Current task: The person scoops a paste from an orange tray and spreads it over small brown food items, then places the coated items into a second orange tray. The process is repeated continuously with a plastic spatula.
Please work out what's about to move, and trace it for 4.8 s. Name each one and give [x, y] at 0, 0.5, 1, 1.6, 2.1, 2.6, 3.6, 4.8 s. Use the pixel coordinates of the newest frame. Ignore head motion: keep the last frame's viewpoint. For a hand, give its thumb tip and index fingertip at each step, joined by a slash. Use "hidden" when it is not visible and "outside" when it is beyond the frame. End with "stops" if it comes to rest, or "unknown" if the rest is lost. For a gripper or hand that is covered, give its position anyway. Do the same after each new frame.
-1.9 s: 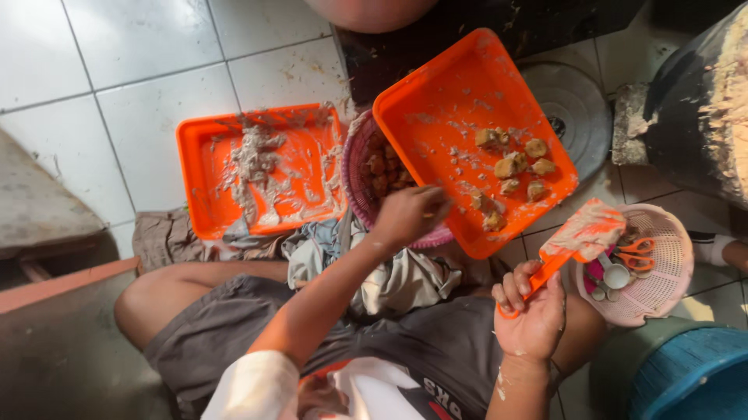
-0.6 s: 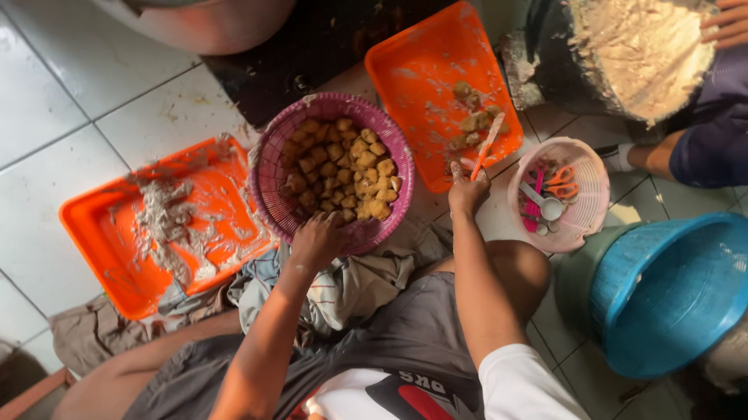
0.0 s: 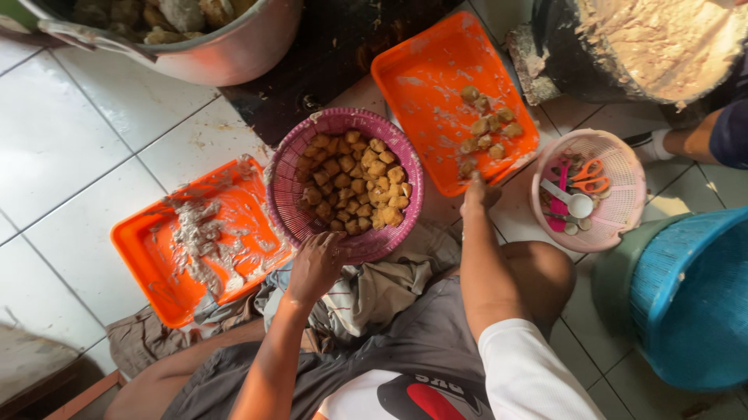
orange plastic spatula: [510, 170] [528, 178] [462, 205] [450, 223] [379, 222] [334, 232] [304, 264] [331, 280]
orange tray with stuffed tofu pieces: [455, 103] [454, 110] [372, 157] [357, 159] stops
small brown fried tofu piece: hidden hidden hidden hidden [326, 228] [304, 280] [274, 294] [260, 302]
left hand: [346, 250]/[340, 232] [342, 258]/[338, 247] [338, 263]/[336, 257] [334, 210]/[323, 202] [322, 238]/[322, 226] [292, 286]/[287, 267] [277, 297]/[274, 278] [272, 314]/[250, 300]
right hand: [477, 170]/[490, 179] [484, 184]/[490, 172] [431, 214]/[441, 210] [454, 236]/[427, 248] [372, 249]/[356, 253] [315, 279]/[316, 267] [320, 288]/[320, 292] [352, 297]/[352, 289]

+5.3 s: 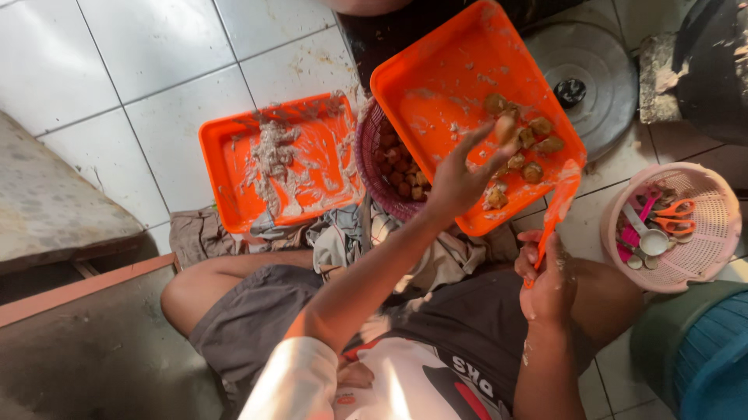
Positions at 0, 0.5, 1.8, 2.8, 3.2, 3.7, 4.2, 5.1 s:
orange plastic spatula: [553, 219] [564, 204] [291, 179] [309, 199] [326, 185] [372, 201] [409, 195] [398, 226]
small brown fried tofu piece: hidden hidden hidden hidden [300, 181] [361, 181] [364, 180] [353, 203]
left hand: [503, 153]/[487, 127] [436, 194]/[435, 167] [235, 227]/[239, 221] [241, 208]/[239, 206] [279, 189]/[286, 188] [340, 210]/[338, 202] [334, 214]/[345, 189] [345, 240]/[333, 222]
right hand: [559, 235]/[527, 239] [572, 224]/[529, 228] [313, 179]/[305, 165] [327, 200]/[330, 201] [340, 183]/[340, 206] [386, 214]/[378, 219] [414, 208]/[420, 196] [414, 241]/[413, 232]

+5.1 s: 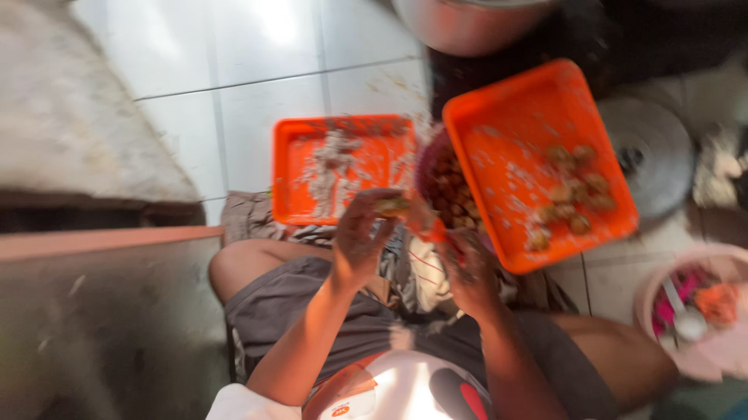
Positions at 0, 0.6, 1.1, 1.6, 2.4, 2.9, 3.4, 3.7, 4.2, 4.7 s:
orange plastic spatula: [434, 230] [601, 263] [600, 245] [490, 211] [337, 202] [333, 205] [421, 183] [428, 187] [432, 203] [439, 209]
small brown fried tofu piece: [392, 207] [567, 226] [562, 233] stops
small brown fried tofu piece: hidden hidden hidden hidden [277, 232] [292, 216] [393, 212] [403, 220] [397, 186] [403, 205]
left hand: [393, 222]/[387, 204] [565, 222]/[567, 194] [463, 224]/[455, 216] [443, 214]/[440, 205] [267, 236]/[267, 232] [284, 223]/[288, 215] [386, 213]/[391, 205] [392, 215]/[399, 213] [386, 188]/[390, 189] [396, 204]/[410, 183]
right hand: [447, 245]/[445, 239] [600, 277]/[577, 269] [605, 263]/[574, 254] [491, 226]/[482, 229] [356, 203]/[354, 199] [343, 212]/[349, 220] [396, 223]/[401, 212] [409, 224]/[411, 218] [439, 217]/[419, 231] [446, 223]/[446, 222]

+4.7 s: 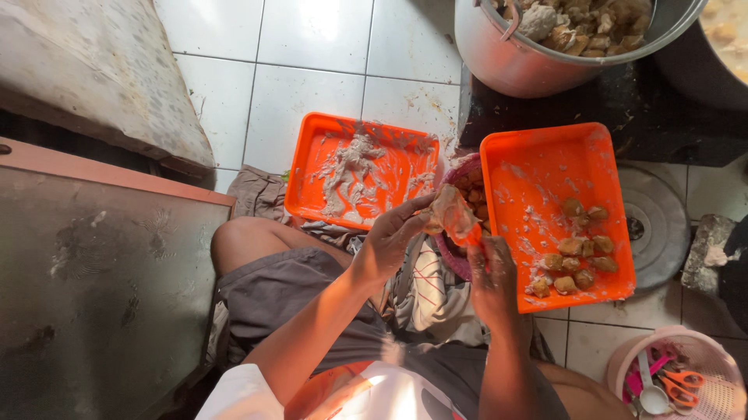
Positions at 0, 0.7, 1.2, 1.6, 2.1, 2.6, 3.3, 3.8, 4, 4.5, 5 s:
orange plastic spatula: [465, 230] [474, 233] [479, 241] [631, 334] [638, 330] [605, 319] [381, 194] [366, 213] [350, 210] [396, 185] [462, 190]
small brown fried tofu piece: [435, 217] [436, 203] [439, 196] [570, 246] [580, 265] [580, 265] hidden hidden hidden hidden hidden
small brown fried tofu piece: hidden hidden hidden hidden hidden hidden [329, 187] [313, 192] [312, 197] [366, 204] [439, 223]
left hand: [430, 214]/[446, 197] [443, 216]/[442, 197] [447, 214]/[443, 195] [577, 258]/[579, 237] [486, 200]/[478, 209] [473, 255]/[469, 250] [314, 188]/[327, 184] [301, 191]/[312, 175] [305, 197]/[309, 183] [369, 204]/[364, 198] [429, 224]/[432, 210]
right hand: [471, 245]/[468, 245] [473, 252]/[479, 246] [486, 260]/[481, 256] [628, 345]/[600, 330] [635, 349]/[597, 331] [609, 340]/[565, 326] [394, 195]/[397, 198] [378, 213]/[382, 217] [358, 210]/[359, 212] [397, 211]/[399, 212] [448, 223]/[450, 218]

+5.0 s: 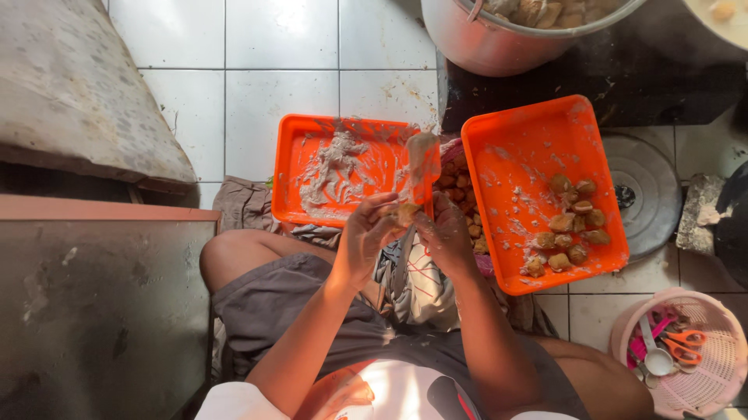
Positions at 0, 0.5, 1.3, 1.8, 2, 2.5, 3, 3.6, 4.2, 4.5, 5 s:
orange plastic spatula: [423, 177] [428, 208] [467, 214] [444, 231] [447, 251] [594, 297] [615, 293] [565, 262] [385, 222] [391, 213] [405, 165]
small brown fried tofu piece: [406, 213] [397, 184] [427, 196] [412, 214] [434, 227] [560, 246] hidden hidden hidden hidden hidden
small brown fried tofu piece: hidden hidden hidden hidden hidden hidden hidden hidden [320, 202] [331, 204] [322, 225]
left hand: [395, 216]/[397, 201] [395, 188]/[393, 181] [426, 218]/[425, 190] [402, 211]/[407, 196] [437, 237]/[431, 216] [557, 258]/[563, 228] [474, 226]/[474, 209] [453, 231]/[448, 219] [312, 203]/[319, 188] [324, 205]/[331, 192] [315, 222]/[327, 214]
right hand: [415, 212]/[417, 206] [437, 223]/[428, 242] [474, 236]/[485, 221] [458, 256]/[463, 236] [459, 274]/[447, 264] [595, 311]/[570, 298] [613, 306]/[581, 293] [568, 282]/[537, 275] [385, 227]/[379, 223] [391, 209]/[387, 208] [403, 168]/[400, 167]

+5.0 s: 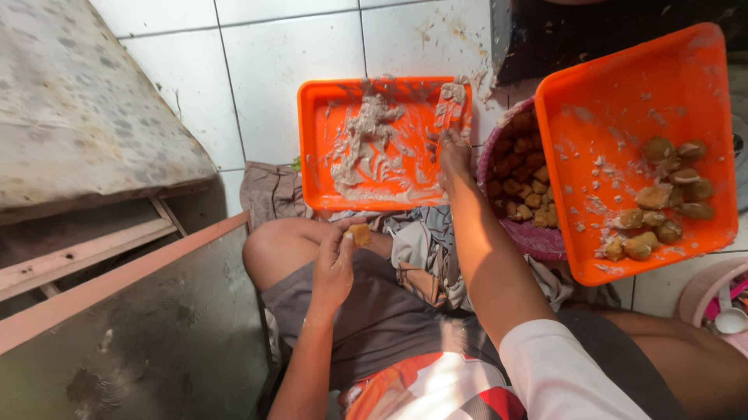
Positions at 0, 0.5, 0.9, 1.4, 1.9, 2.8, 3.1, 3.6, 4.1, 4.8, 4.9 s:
orange plastic spatula: [446, 124] [448, 193] [495, 219] [506, 248] [483, 267] [512, 284] [501, 289] [536, 292] [721, 352] [704, 334] [705, 338]
small brown fried tofu piece: [358, 234] [410, 216] [464, 255] [436, 225] [458, 257] [464, 269] [450, 266] [504, 272] [725, 265] hidden hidden
left hand: [350, 232]/[362, 219] [413, 217]/[415, 216] [446, 250]/[454, 246] [430, 235]/[434, 228] [450, 275]/[449, 249] [475, 286]/[456, 260] [464, 285]/[447, 259] [521, 294]/[506, 265] [736, 279]/outside [511, 213]/[504, 199] [515, 216]/[505, 200]
right hand: [443, 129]/[440, 126] [420, 242]/[432, 219] [475, 260]/[470, 251] [506, 277]/[489, 268] [501, 290]/[491, 281] [519, 310]/[525, 291] [518, 316]/[523, 299] [550, 328]/[528, 311] [725, 368]/[683, 340] [705, 354]/[655, 330] [707, 361]/[652, 333]

